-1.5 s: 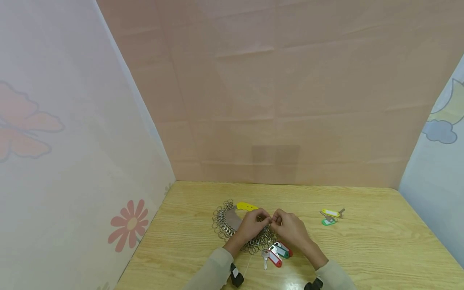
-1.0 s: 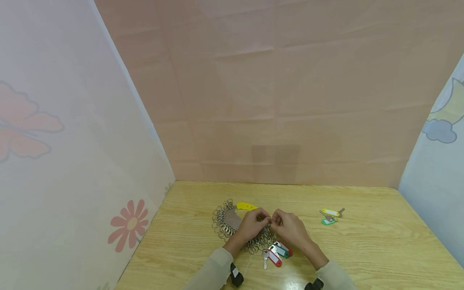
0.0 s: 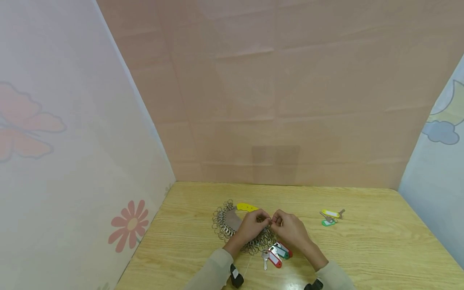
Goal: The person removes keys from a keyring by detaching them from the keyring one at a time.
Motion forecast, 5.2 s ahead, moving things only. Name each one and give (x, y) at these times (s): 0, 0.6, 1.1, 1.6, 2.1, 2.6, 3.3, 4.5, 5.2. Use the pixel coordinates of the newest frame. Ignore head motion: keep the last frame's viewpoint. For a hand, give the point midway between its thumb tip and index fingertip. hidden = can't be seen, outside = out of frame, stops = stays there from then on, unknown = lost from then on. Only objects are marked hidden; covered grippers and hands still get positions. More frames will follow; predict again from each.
key with black tag: (273, 229) (273, 229) (274, 229) (273, 229) (274, 226) (276, 223) (281, 218) (294, 214) (301, 212)
right hand: (277, 228) (277, 228) (279, 226) (280, 225) (281, 224) (283, 221) (289, 216) (302, 210) (310, 208)

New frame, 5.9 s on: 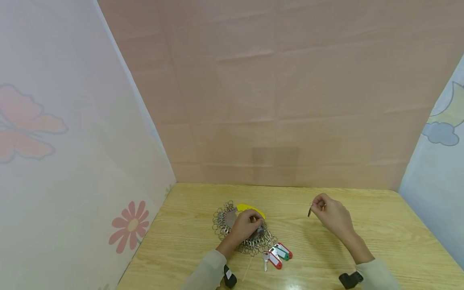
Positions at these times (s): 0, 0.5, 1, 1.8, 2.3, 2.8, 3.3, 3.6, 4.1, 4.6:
key with black tag: (310, 212) (317, 211) (321, 213) (327, 216) stops
right hand: (320, 207) (326, 207) (330, 209) (340, 215) (345, 218) (349, 222) (347, 222) (338, 222) (316, 223) (299, 229)

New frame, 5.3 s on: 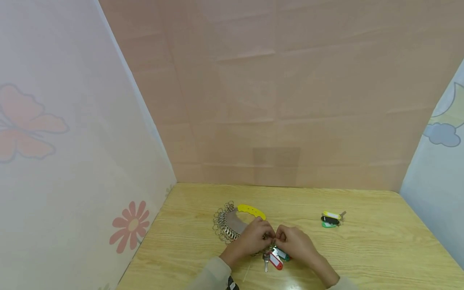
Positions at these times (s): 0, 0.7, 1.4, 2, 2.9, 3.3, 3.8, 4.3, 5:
left hand: (279, 243) (281, 244) (281, 241) (280, 236) stops
right hand: (280, 245) (283, 246) (282, 243) (281, 239) (283, 234) stops

